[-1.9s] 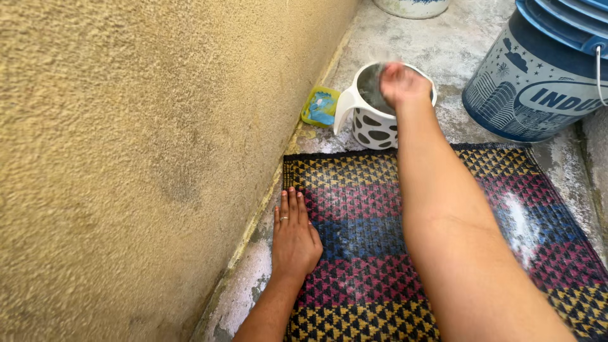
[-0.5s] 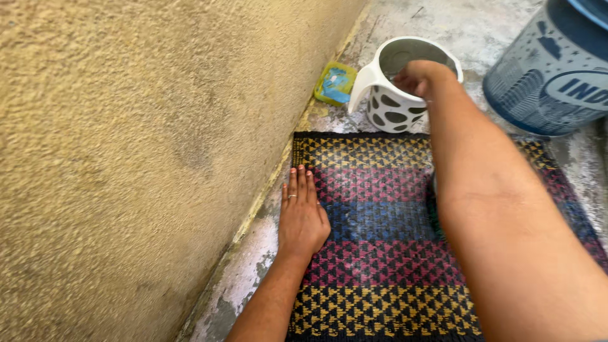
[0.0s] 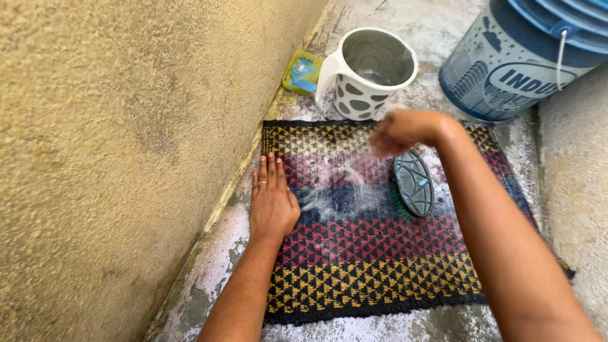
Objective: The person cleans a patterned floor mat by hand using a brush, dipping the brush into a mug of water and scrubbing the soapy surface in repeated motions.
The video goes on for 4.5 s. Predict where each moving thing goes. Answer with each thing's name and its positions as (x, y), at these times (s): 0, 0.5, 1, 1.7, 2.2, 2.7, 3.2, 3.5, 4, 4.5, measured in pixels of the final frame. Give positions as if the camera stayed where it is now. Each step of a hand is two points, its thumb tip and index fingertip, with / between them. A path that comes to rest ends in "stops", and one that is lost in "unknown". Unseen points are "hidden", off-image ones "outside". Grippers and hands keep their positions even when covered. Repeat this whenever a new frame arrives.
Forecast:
oval scrub brush with green bristles: (412, 184) (409, 175) (383, 185) (384, 180) (322, 148) (445, 177) (399, 173) (422, 178) (436, 169) (427, 157)
right hand: (375, 144)/(370, 147) (374, 179)/(419, 152) (355, 187)/(374, 158) (359, 174)/(378, 147) (300, 149)/(317, 120) (424, 164)/(453, 146) (380, 159)/(405, 144) (407, 159)/(436, 144) (420, 149)/(449, 141) (413, 139)/(440, 132)

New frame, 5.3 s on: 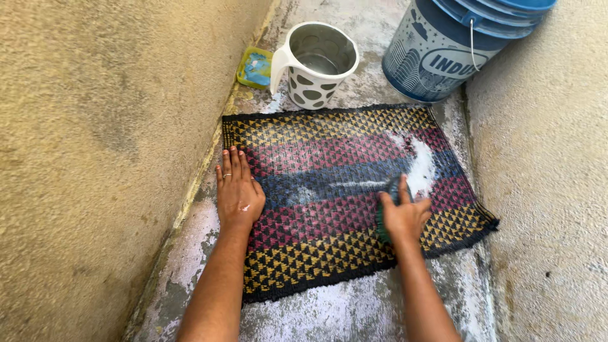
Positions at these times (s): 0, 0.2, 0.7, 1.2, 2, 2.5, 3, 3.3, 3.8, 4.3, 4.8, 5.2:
oval scrub brush with green bristles: (395, 206) (330, 206) (406, 199) (309, 175) stops
right hand: (372, 193)/(395, 174) (312, 212)/(327, 175) (391, 189)/(411, 170) (292, 181)/(310, 150) (290, 188)/(305, 155) stops

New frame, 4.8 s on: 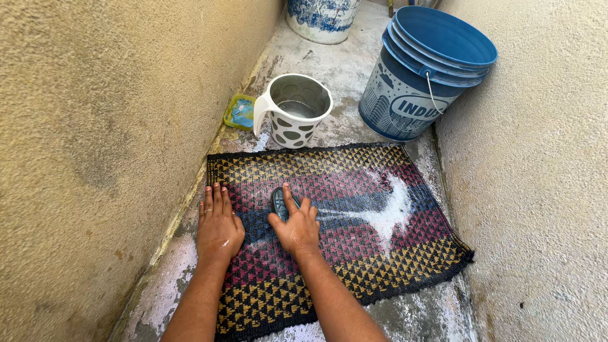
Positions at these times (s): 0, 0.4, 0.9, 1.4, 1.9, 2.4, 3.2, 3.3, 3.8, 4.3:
oval scrub brush with green bristles: (287, 207) (286, 207) (283, 208) (335, 202) (263, 195) (330, 194) (314, 192) (268, 187) (355, 192) (298, 187)
right hand: (270, 218)/(287, 185) (271, 217)/(287, 185) (268, 207)/(288, 179) (321, 194)/(339, 175) (246, 202)/(260, 173) (316, 186)/(338, 166) (301, 184)/(315, 161) (251, 184)/(265, 157) (341, 180)/(357, 162) (282, 184)/(293, 159)

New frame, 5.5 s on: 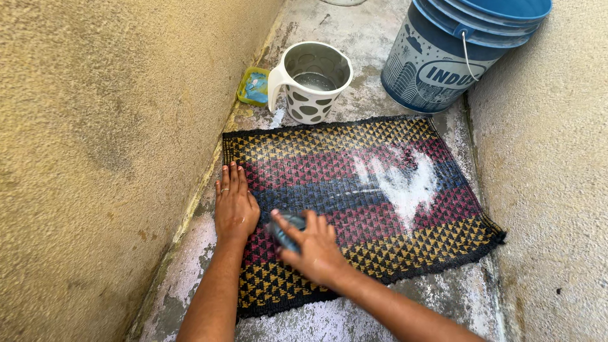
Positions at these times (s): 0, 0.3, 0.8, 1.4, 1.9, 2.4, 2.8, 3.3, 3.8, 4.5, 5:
oval scrub brush with green bristles: (294, 236) (410, 199) (302, 220) (288, 240) (329, 174) (375, 167) (289, 151) (417, 156) (332, 164) (345, 207) (312, 217)
right hand: (281, 249)/(280, 211) (393, 190)/(405, 167) (292, 238)/(286, 203) (280, 263)/(272, 227) (313, 172)/(322, 147) (359, 156)/(380, 148) (277, 154)/(282, 130) (401, 143)/(416, 130) (316, 164)/(322, 141) (335, 223)/(331, 195) (299, 233)/(295, 202)

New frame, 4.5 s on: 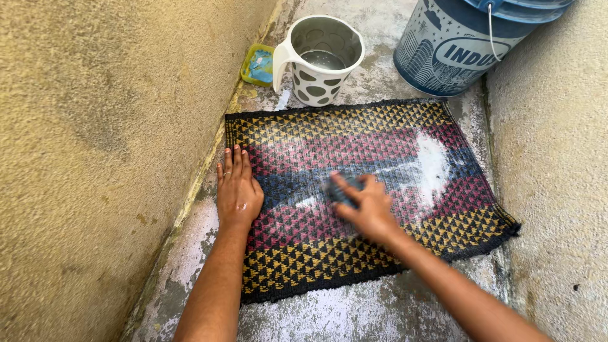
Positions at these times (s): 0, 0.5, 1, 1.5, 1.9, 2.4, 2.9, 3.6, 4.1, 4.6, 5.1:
oval scrub brush with green bristles: (351, 197) (317, 205) (407, 179) (360, 201) (305, 219) (430, 170) (456, 176) (343, 171) stops
right hand: (340, 212)/(338, 184) (304, 221)/(300, 190) (389, 169)/(406, 149) (347, 212)/(347, 181) (296, 245)/(289, 213) (415, 167)/(426, 141) (436, 179)/(447, 149) (332, 179)/(334, 144) stops

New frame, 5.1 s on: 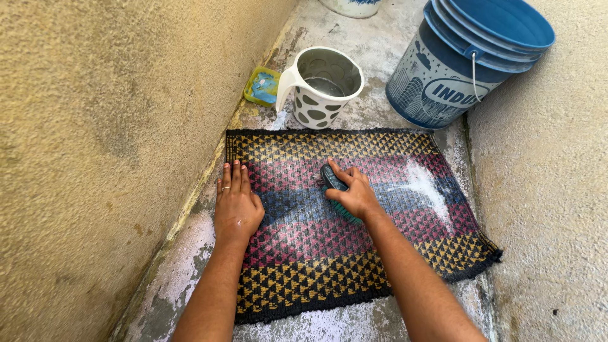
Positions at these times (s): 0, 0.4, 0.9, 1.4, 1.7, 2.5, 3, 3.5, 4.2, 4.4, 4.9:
oval scrub brush with green bristles: (340, 191) (339, 191) (340, 186) (336, 190) (337, 191) (303, 198) (268, 224) (318, 236) (327, 242) (276, 245) (274, 238)
striped patterned floor mat: (344, 203) (344, 203) (344, 203) (344, 203) (351, 205) (327, 218) (319, 225) stops
left hand: (250, 192)/(242, 165) (252, 193)/(241, 166) (254, 190)/(244, 163) (263, 201)/(244, 184) (239, 206)/(230, 192) (252, 226)/(233, 199) (236, 229)/(228, 206) (232, 231)/(224, 207) (231, 235)/(223, 212) (229, 230)/(221, 208) (227, 227)/(218, 205)
right hand: (329, 199)/(332, 163) (329, 199)/(331, 162) (329, 195)/(335, 164) (326, 197)/(331, 162) (324, 197)/(331, 163) (289, 211)/(299, 174) (253, 238)/(266, 197) (304, 232)/(327, 210) (315, 240)/(340, 210) (256, 247)/(283, 208) (254, 244)/(279, 205)

